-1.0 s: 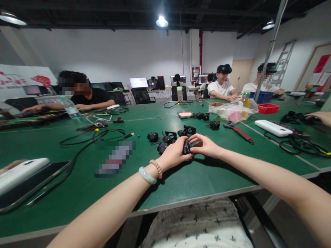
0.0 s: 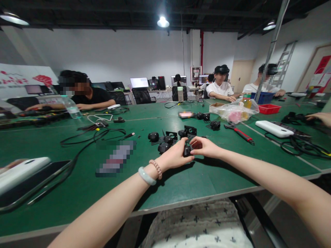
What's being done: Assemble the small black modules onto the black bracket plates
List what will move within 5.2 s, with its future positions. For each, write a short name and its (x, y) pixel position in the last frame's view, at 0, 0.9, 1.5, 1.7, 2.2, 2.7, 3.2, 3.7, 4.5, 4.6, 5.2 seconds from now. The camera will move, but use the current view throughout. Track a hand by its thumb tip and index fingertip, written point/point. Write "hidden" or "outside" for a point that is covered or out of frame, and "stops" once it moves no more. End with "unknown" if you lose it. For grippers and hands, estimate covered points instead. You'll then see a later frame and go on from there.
right hand: (192, 155)/(190, 146) (192, 153)/(189, 145) (193, 153)/(188, 147) (192, 150)/(188, 148) (191, 145)/(194, 153) (188, 141)/(190, 147) (190, 146)/(189, 147) (194, 146)/(191, 145) (199, 147)/(191, 147) (199, 148)/(191, 147) (197, 150)/(190, 146)

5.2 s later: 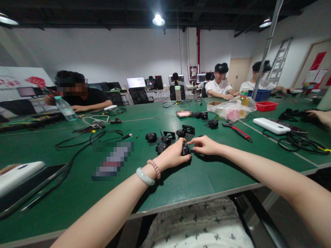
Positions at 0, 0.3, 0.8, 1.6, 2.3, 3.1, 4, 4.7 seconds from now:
right hand: (195, 150)/(188, 146) (195, 151)/(189, 148) (195, 153)/(192, 154) (197, 148)/(190, 147) (196, 151)/(189, 147) (195, 156)/(194, 156) (194, 157)/(195, 159) (193, 155)/(195, 156)

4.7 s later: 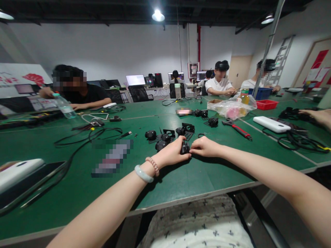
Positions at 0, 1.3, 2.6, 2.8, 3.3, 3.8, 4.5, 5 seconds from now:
right hand: (192, 153)/(194, 154) (188, 142)/(193, 148) (196, 135)/(190, 147) (197, 133)/(188, 142) (196, 147)/(186, 133) (193, 153)/(183, 136) (193, 153)/(188, 145) (192, 153)/(188, 145)

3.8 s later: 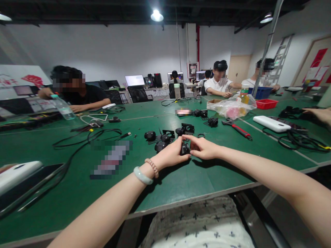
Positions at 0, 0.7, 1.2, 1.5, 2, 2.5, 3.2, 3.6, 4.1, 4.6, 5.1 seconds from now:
right hand: (193, 153)/(183, 137) (193, 154)/(188, 145) (192, 154)/(188, 146) (192, 154)/(187, 146) (192, 151)/(187, 145) (190, 149)/(186, 145) (190, 148)/(186, 147) (190, 148)/(187, 148) (190, 147)/(187, 148) (190, 149)/(189, 144) (192, 154)/(188, 145)

